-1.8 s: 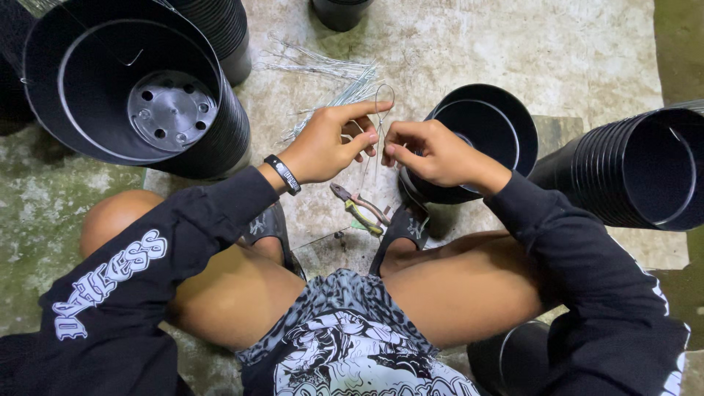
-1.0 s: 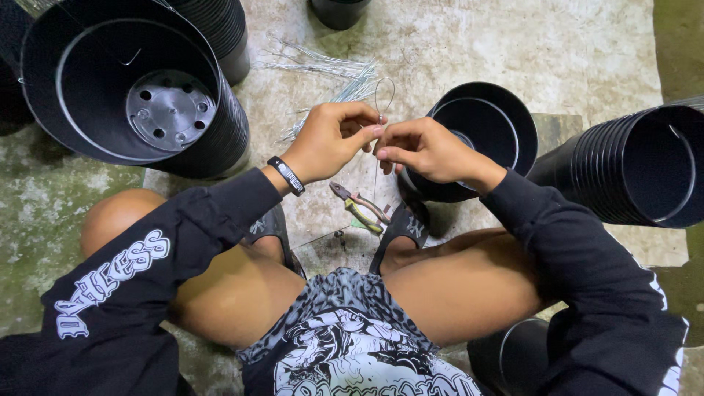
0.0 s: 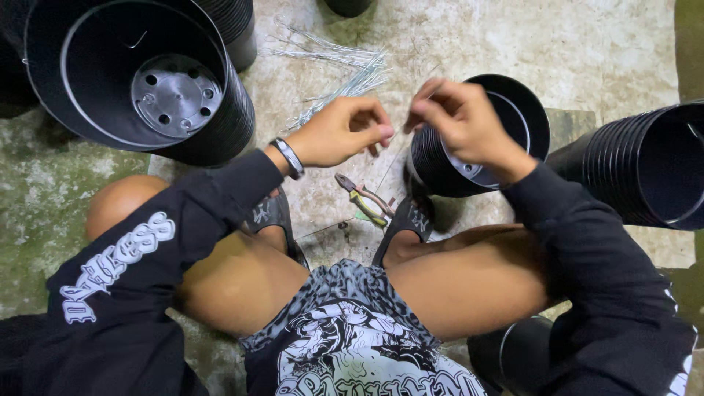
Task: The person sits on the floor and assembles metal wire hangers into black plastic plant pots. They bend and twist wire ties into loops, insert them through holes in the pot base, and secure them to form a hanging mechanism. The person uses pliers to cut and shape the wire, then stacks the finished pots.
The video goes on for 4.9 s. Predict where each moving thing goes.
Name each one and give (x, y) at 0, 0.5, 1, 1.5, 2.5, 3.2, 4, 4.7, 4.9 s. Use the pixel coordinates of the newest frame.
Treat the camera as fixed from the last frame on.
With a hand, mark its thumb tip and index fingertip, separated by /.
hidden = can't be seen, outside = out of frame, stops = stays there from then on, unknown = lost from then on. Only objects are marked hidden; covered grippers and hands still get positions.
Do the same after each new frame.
three-legged wire hanger: (409, 123) (501, 88) (506, 91) (528, 85) (418, 115) (327, 54) (330, 67) (435, 21) (493, 29)
left hand: (389, 132)/(386, 135) (350, 140)/(337, 165) (351, 134)/(330, 129) (353, 115)/(340, 122) (423, 91)/(424, 93) (313, 13)/(316, 4) (320, 10)/(313, 16) unknown
right hand: (419, 105)/(414, 112) (557, 43)/(543, 63) (554, 46)/(544, 67) (583, 36)/(565, 55) (425, 132)/(435, 104) (421, 184)/(423, 199) (425, 159)/(429, 159) (488, 116)/(481, 119) (530, 94)/(520, 101)

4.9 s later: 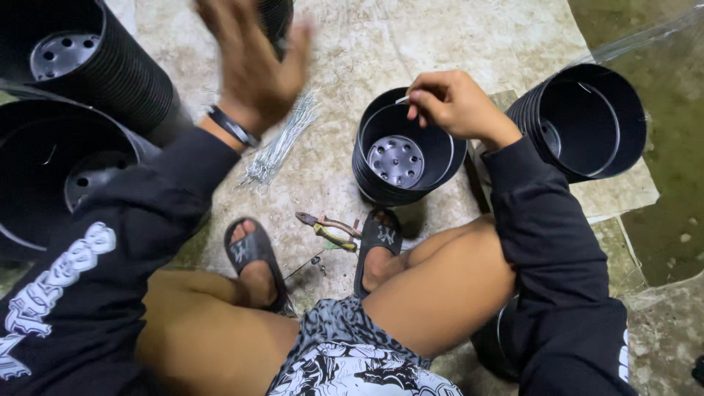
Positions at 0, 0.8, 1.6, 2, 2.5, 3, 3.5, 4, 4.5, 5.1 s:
three-legged wire hanger: (357, 49) outside outside outside outside outside (268, 41) (273, 58) (278, 57) (295, 38)
black plastic plant pot: (408, 144) (419, 131) (342, 130) (281, 239) (254, 236) (254, 236) (265, 237) (281, 231) (283, 230) (287, 222)
left hand: (306, 32)/(291, 22) (375, 164)/(376, 162) (241, 171)/(249, 161) (167, 248)/(171, 240) (22, 78)/(49, 41) (143, 133)/(150, 133) (182, 150)/(195, 161) (201, 144)/(212, 151) (204, 143)/(214, 152) (203, 153)/(211, 158)
right hand: (413, 96)/(409, 105) (359, 32)/(355, 43) (400, 7)/(392, 24) (377, 67)/(368, 81) (366, 114)/(360, 125) (395, 130)/(387, 136) (402, 162)/(391, 159) (401, 172)/(390, 172) (401, 174)/(392, 172) (390, 145)/(382, 149)

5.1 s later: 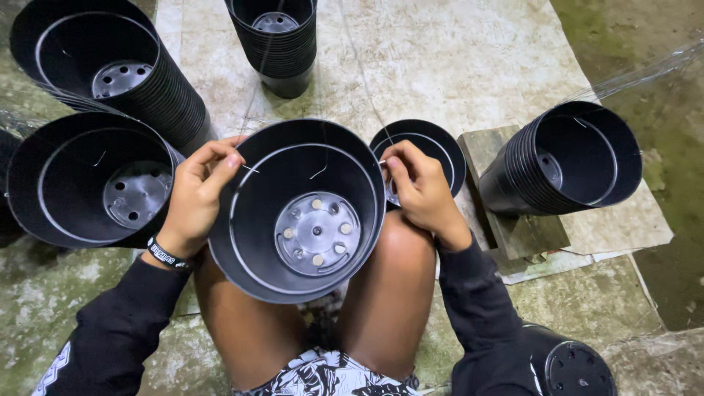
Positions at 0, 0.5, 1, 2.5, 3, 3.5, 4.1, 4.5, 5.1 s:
three-legged wire hanger: (317, 72) (272, 80) (294, 63) (255, 71) (271, 62) (257, 68) (207, 89) (213, 93) (211, 94)
black plastic plant pot: (299, 212) (269, 205) (245, 201) (233, 200) (238, 199) (227, 194) (264, 210) stops
left hand: (236, 158)/(242, 162) (215, 177)/(216, 174) (203, 185)/(202, 184) (198, 177)/(197, 178) (199, 177)/(198, 178) (189, 160)/(188, 158) (222, 159)/(221, 159) (241, 165)/(240, 163) (236, 163)/(235, 162)
right hand: (389, 159)/(383, 163) (352, 138)/(339, 134) (315, 128)/(321, 135) (288, 143)/(311, 136) (296, 131)/(322, 133) (211, 254)/(208, 242) (328, 195)/(329, 176) (325, 195)/(326, 175) (323, 195)/(323, 177)

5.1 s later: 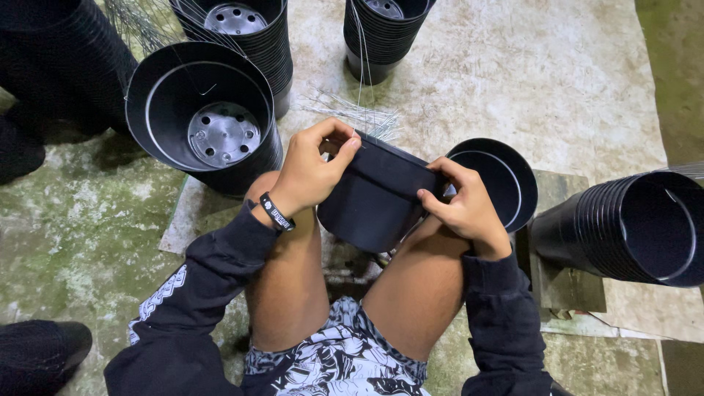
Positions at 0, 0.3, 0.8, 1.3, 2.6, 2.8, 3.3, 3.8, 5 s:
three-legged wire hanger: (361, 72) (361, 72) (363, 71) (363, 71) (356, 94) (372, 81) (398, 89) (424, 89) (437, 91)
black plastic plant pot: (376, 192) (377, 193) (378, 192) (379, 191) (373, 199) (377, 189) (395, 188) (398, 181) (405, 180)
left hand: (357, 141)/(355, 140) (357, 142)/(354, 140) (359, 141)/(356, 140) (364, 147)/(355, 128) (374, 187)/(363, 174) (390, 201)/(379, 184) (405, 244)/(392, 229) (397, 244)/(375, 217) (402, 239)/(388, 228)
right hand: (419, 194)/(424, 178) (419, 193)/(425, 176) (420, 195)/(426, 175) (419, 196)/(426, 177) (405, 205)/(412, 193) (403, 180)/(406, 159) (400, 4)/(366, 22) (478, 5)/(447, 25) (492, 10)/(464, 40)

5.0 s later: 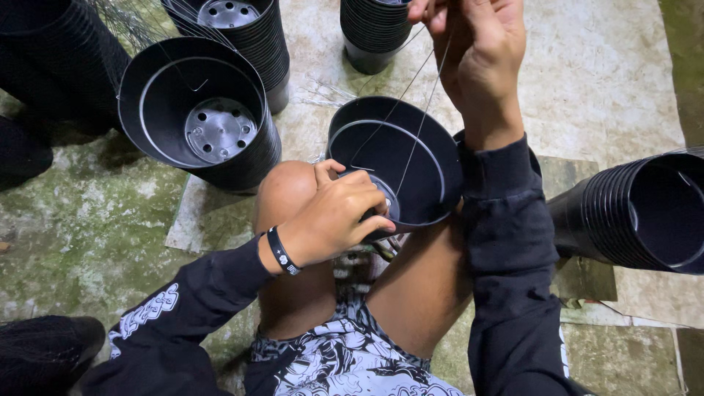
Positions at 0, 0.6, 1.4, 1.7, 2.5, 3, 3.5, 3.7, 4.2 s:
three-legged wire hanger: (418, 72) (422, 73) (422, 80) (423, 81) (422, 78) (379, 81) (391, 89) (387, 86) (374, 78)
black plastic plant pot: (393, 167) (394, 168) (393, 166) (395, 167) (394, 168) (377, 178) (371, 180) stops
left hand: (391, 228)/(377, 217) (388, 231)/(379, 216) (381, 230)/(377, 225) (386, 228)/(382, 221) (384, 225)/(378, 221) (381, 200)/(377, 195) (375, 199)/(369, 188) (372, 194)/(362, 185) (362, 205)/(372, 192)
right hand: outside/(443, 15) outside/(457, 17) outside/(445, 32) outside/(441, 26) outside/(452, 11) (394, 145)/(384, 144) (386, 159)/(388, 159) (381, 153)/(384, 155) (370, 151)/(374, 154)

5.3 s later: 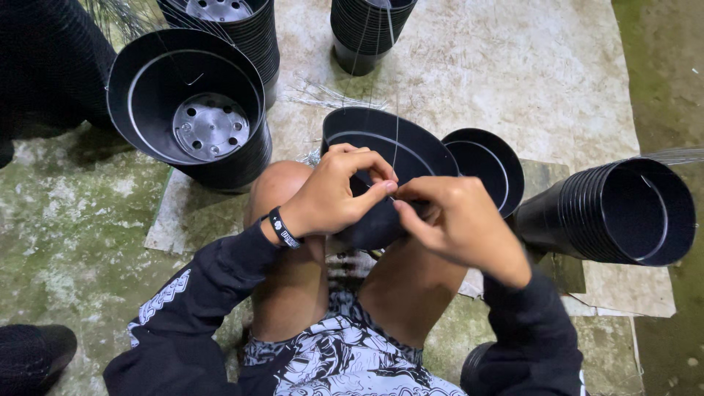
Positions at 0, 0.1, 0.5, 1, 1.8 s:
three-legged wire hanger: (395, 93) (396, 92) (396, 94) (385, 92) (381, 96)
left hand: (391, 188)/(387, 185) (393, 189)/(389, 186) (390, 191)/(385, 188) (387, 181)/(382, 178) (374, 172)/(375, 162)
right hand: (400, 209)/(401, 197) (405, 203)/(406, 196) (384, 200)/(385, 201) (386, 208)/(397, 190) (381, 192)/(387, 192)

